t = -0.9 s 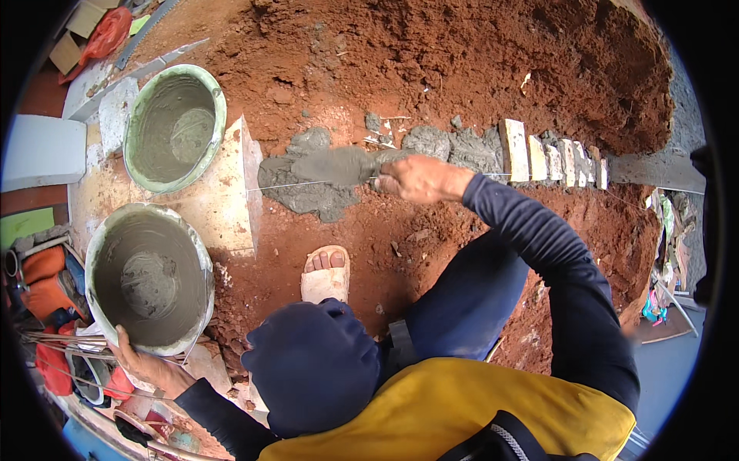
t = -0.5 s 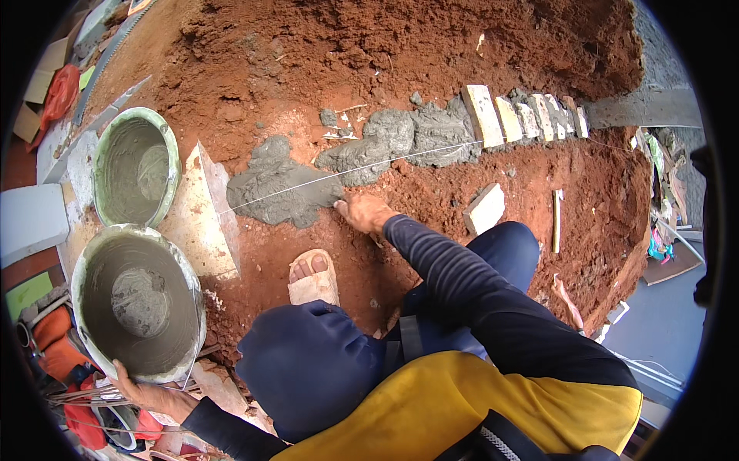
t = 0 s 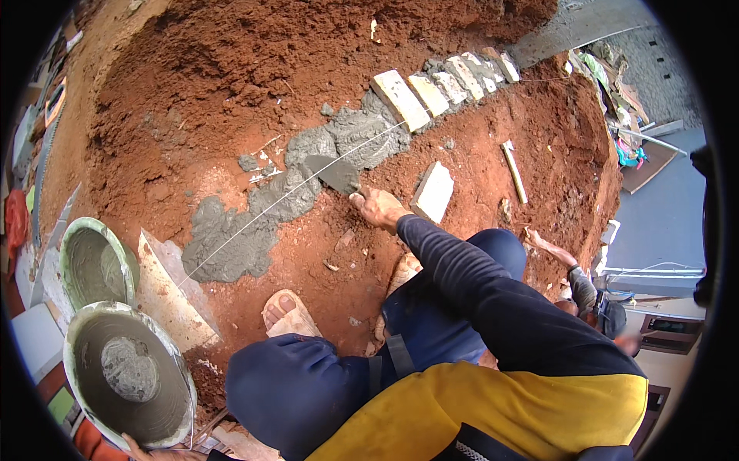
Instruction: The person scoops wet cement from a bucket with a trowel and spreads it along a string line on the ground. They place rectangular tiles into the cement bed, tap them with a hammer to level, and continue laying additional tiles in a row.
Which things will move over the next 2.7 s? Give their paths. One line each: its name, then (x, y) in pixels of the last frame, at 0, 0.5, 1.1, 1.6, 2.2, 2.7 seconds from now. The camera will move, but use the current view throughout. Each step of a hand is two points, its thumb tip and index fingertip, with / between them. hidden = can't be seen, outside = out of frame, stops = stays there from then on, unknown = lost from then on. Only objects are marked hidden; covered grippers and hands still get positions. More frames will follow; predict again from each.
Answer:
pale cement-coated bucket: (129, 376) (118, 377) (107, 382) (64, 299) (36, 255) (50, 267)
metal trowel: (338, 177) (367, 150) (341, 193) (402, 215) (87, 215) (231, 136)
left hand: (122, 434)/(111, 421) (117, 443)/(105, 429) (112, 447)/(107, 437) (61, 370)/(55, 355) (43, 300)/(24, 277) (29, 330)/(27, 321)
right hand: (357, 194)/(365, 192) (376, 178)/(383, 176) (347, 210)/(357, 205) (422, 212)/(436, 221) (115, 231)/(137, 209) (300, 163)/(306, 170)

